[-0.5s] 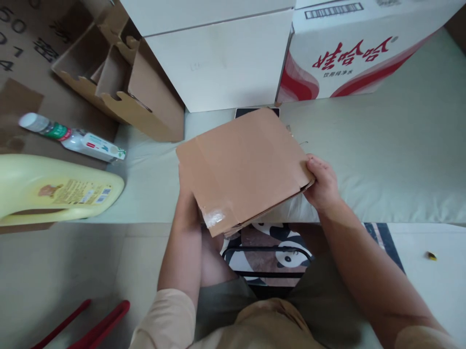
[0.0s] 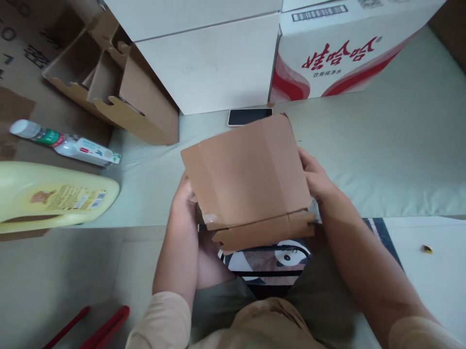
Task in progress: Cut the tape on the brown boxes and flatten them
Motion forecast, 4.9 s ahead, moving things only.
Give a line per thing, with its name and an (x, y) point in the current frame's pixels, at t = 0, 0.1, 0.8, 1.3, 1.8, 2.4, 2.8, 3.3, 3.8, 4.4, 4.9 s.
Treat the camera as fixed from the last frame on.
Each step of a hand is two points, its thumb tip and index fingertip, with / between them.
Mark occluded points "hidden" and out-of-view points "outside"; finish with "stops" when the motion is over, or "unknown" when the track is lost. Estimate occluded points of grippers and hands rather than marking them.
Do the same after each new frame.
brown cardboard box: (248, 181) (255, 196) (242, 144) (332, 152) outside hidden hidden hidden hidden hidden hidden
brown cardboard box: (136, 97) (136, 97) (136, 97) (136, 97) (136, 97) (136, 97) (136, 97) (133, 107) (126, 111) stops
right hand: (283, 169)/(284, 156) (281, 173)/(285, 170) (317, 151)/(281, 156) (369, 189)/(367, 199) outside (294, 138)/(299, 141) (171, 141)/(156, 120) (150, 116)/(142, 110) (143, 113)/(190, 166) (163, 139)/(181, 181) (117, 154)/(160, 177)

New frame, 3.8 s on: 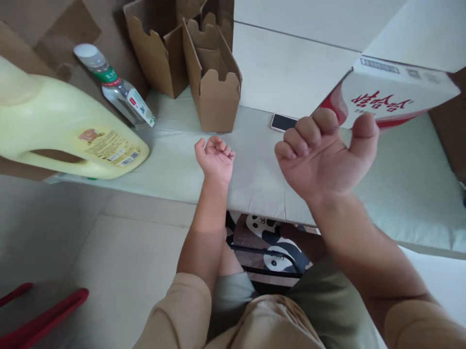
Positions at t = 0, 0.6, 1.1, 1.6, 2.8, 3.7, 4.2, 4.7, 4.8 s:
brown cardboard box: (213, 78) (213, 78) (213, 78) (204, 79) (308, 157) (318, 157) (311, 161) stops
left hand: (200, 137)/(215, 143) (200, 137)/(216, 144) (198, 136)/(214, 144) (192, 138)/(205, 143) (258, 137)/(269, 147) (278, 155)/(269, 134) (279, 153)/(278, 144) (280, 151)/(279, 143) (278, 150)/(277, 144)
right hand: (390, 89)/(328, 143) (370, 112)/(311, 154) (303, 112)/(281, 146) (226, 97)/(223, 84) unknown

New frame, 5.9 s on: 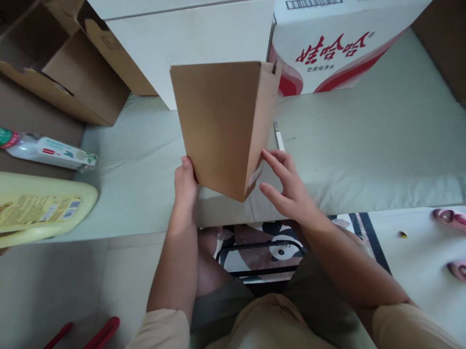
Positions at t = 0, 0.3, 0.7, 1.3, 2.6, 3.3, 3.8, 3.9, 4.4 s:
brown cardboard box: (224, 128) (245, 132) (243, 153) (237, 159) (239, 159) (241, 159) (239, 158) (236, 158) (231, 153)
white utility knife: (279, 138) (279, 138) (279, 138) (279, 142) (302, 217) (283, 234) (349, 241) (306, 166) (291, 144)
left hand: (185, 154)/(203, 169) (215, 161)/(221, 154) (218, 167)/(212, 145) (223, 177)/(232, 157) (223, 176)/(231, 155) (225, 175)/(234, 157) (222, 176)/(232, 156) (215, 179)/(225, 158) (161, 169)/(191, 155)
right hand: (258, 186)/(257, 149) (271, 177)/(262, 152) (268, 175)/(257, 170) (276, 171)/(278, 161) (297, 218)/(289, 231) (276, 223)/(271, 238) (322, 238)/(322, 246) (295, 181)/(292, 177) (259, 194)/(258, 169)

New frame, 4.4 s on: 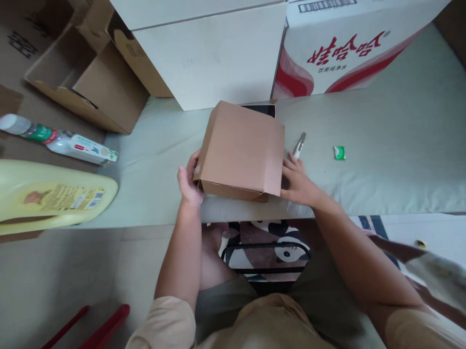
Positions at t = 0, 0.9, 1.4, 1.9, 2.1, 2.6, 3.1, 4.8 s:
brown cardboard box: (240, 151) (252, 144) (248, 161) (239, 154) (237, 144) (354, 128) hidden hidden
brown cardboard box: (91, 80) (91, 80) (91, 80) (91, 80) (91, 80) (91, 80) (91, 80) (88, 97)
left hand: (176, 164)/(203, 152) (220, 163)/(213, 152) unknown
right hand: (267, 192)/(266, 168) (293, 158)/(288, 167) (313, 155)/(305, 167) (302, 152)/(303, 155) (299, 156)/(299, 153) (384, 176)/(387, 188) unknown

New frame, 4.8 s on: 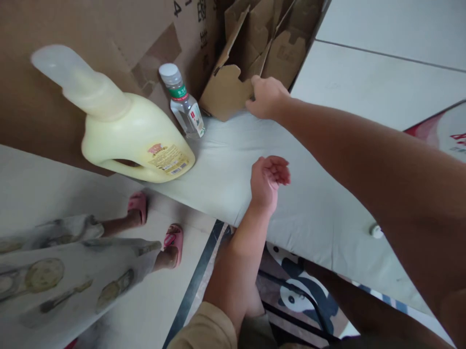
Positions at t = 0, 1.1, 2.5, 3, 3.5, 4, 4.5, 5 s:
brown cardboard box: (234, 73) (419, 221) (361, 204) (383, 173) (388, 180) (376, 213) (363, 208) (387, 208)
white utility knife: (376, 232) (376, 232) (376, 232) (376, 232) (376, 232) (376, 232) (398, 214) hidden
left hand: (260, 153)/(281, 167) (358, 197)/(358, 191) (322, 168)/(316, 165) (306, 160)/(307, 164) (329, 182)/(320, 181) (348, 190)/(342, 167) (339, 186)/(346, 171) (364, 198)/(358, 173)
right hand: (245, 102)/(249, 94) outside (453, 242)/(429, 213) (423, 268)/(442, 218) (427, 248)/(440, 216) (410, 252)/(380, 232) (376, 220)/(373, 219) unknown

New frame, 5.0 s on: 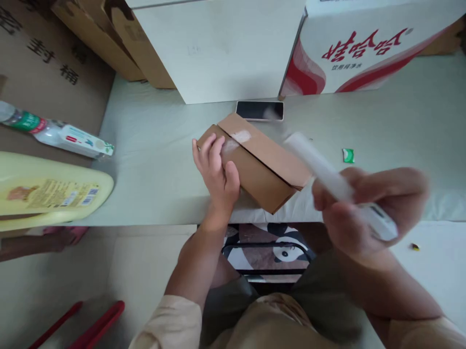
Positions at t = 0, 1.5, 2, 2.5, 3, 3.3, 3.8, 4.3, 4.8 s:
brown cardboard box: (255, 162) (255, 159) (254, 160) (256, 160) (257, 160) (256, 160) (254, 162) (251, 164) (233, 155)
white utility knife: hidden (268, 178) (266, 178) (268, 177) (269, 176) (276, 182) (283, 186) (330, 137) (298, 150)
left hand: (228, 162)/(227, 139) (234, 163)/(230, 144) (235, 163)/(230, 146) (236, 162)/(232, 144) (236, 162)/(233, 143) (236, 163)/(233, 144) (235, 164)/(232, 145) (219, 168)/(213, 146) (191, 150)/(199, 140)

